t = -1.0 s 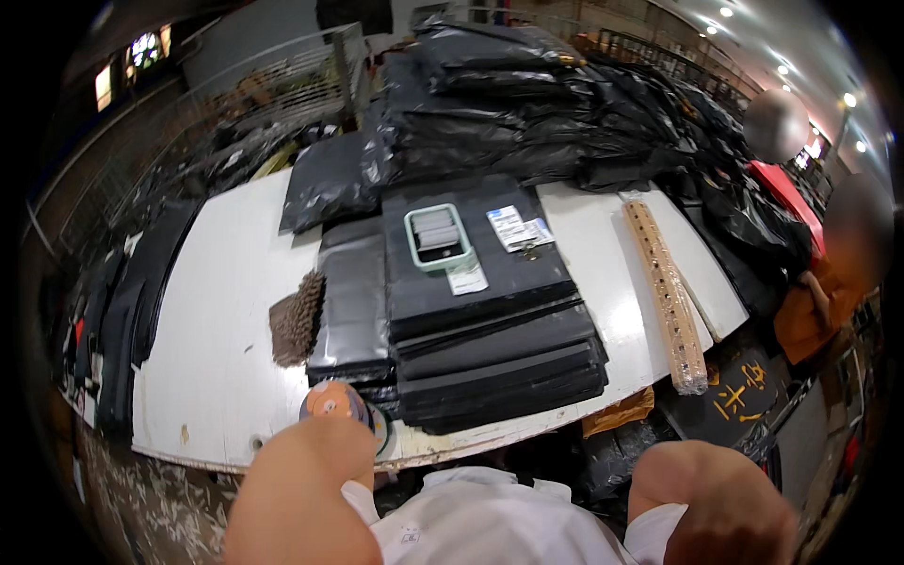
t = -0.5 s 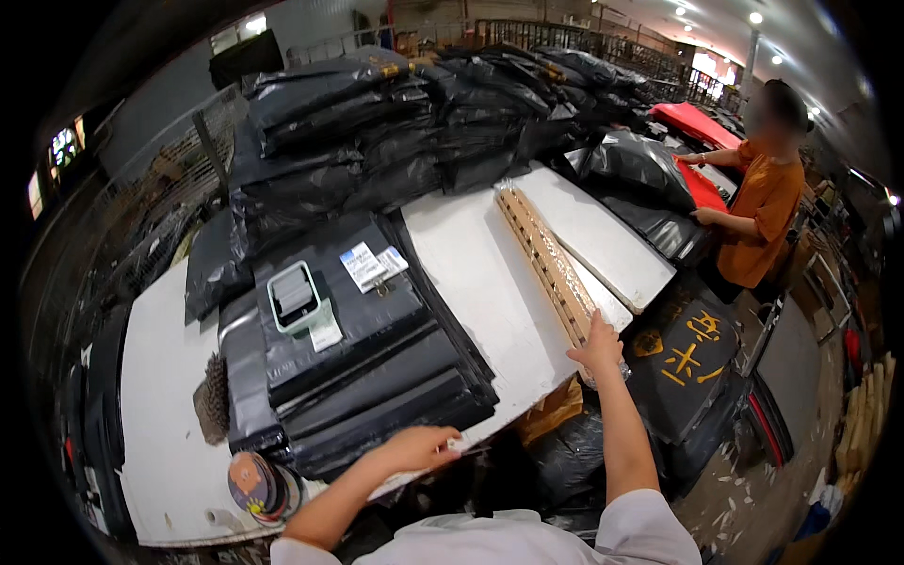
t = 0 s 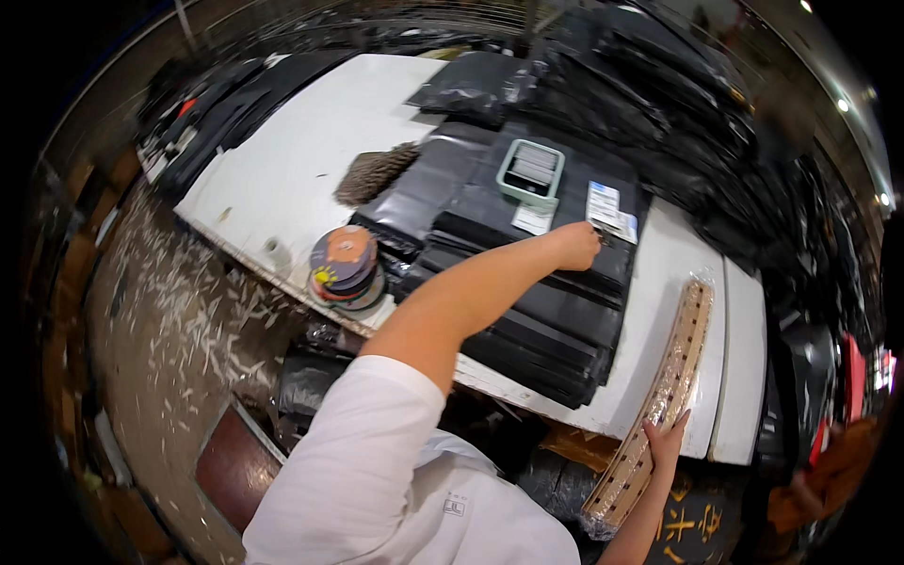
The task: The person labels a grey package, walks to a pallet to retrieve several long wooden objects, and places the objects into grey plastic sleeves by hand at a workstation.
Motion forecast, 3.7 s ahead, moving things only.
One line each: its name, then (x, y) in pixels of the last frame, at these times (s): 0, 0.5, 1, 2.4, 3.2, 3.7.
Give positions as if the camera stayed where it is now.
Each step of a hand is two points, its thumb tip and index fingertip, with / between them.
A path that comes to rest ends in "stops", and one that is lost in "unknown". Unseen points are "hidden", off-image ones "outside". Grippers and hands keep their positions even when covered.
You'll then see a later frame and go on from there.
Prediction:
plastic-wrapped bundle of long wooden strips: (665, 405) (644, 391) (622, 378) (588, 379) (436, 355) (434, 360)
long grey plastic sleeve: (424, 184) (424, 184) (434, 165) (455, 173) (442, 164) (437, 167)
left hand: (577, 258)/(574, 254) (489, 219)/(486, 216) (426, 210)/(428, 207) (456, 241)/(457, 235) (424, 215)/(431, 206) (410, 222)/(413, 199)
right hand: (646, 424)/(689, 410) (618, 427)/(671, 401) (606, 408)/(657, 385) (571, 460)/(607, 436) (474, 451)/(474, 423) (456, 447)/(468, 417)

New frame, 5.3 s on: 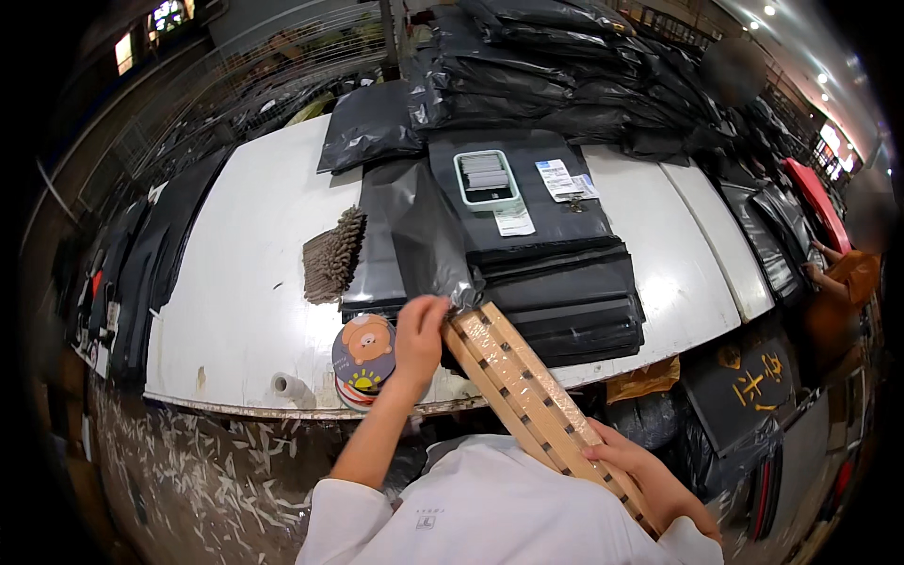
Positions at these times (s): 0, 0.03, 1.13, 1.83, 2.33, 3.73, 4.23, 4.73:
plastic-wrapped bundle of long wooden strips: (541, 411) (539, 412) (677, 431) (674, 360) (674, 360) hidden hidden hidden
long grey plastic sleeve: (427, 234) (426, 236) (677, 278) (670, 259) (677, 251) (669, 263) (669, 263) (668, 290)
left hand: (435, 322)/(437, 302) (424, 324)/(421, 300) (661, 392)/(664, 379) (630, 335)/(621, 335) (640, 329)/(641, 325) (480, 188)/(475, 182) (565, 248)/(564, 248) (655, 387)/(665, 379)
right hand: (579, 452)/(571, 424) (580, 451)/(571, 423) (672, 487)/(656, 477) (677, 354)/(693, 337) (690, 346)/(691, 342) (598, 442)/(601, 432) (614, 366)/(617, 353) (668, 439)/(663, 428)

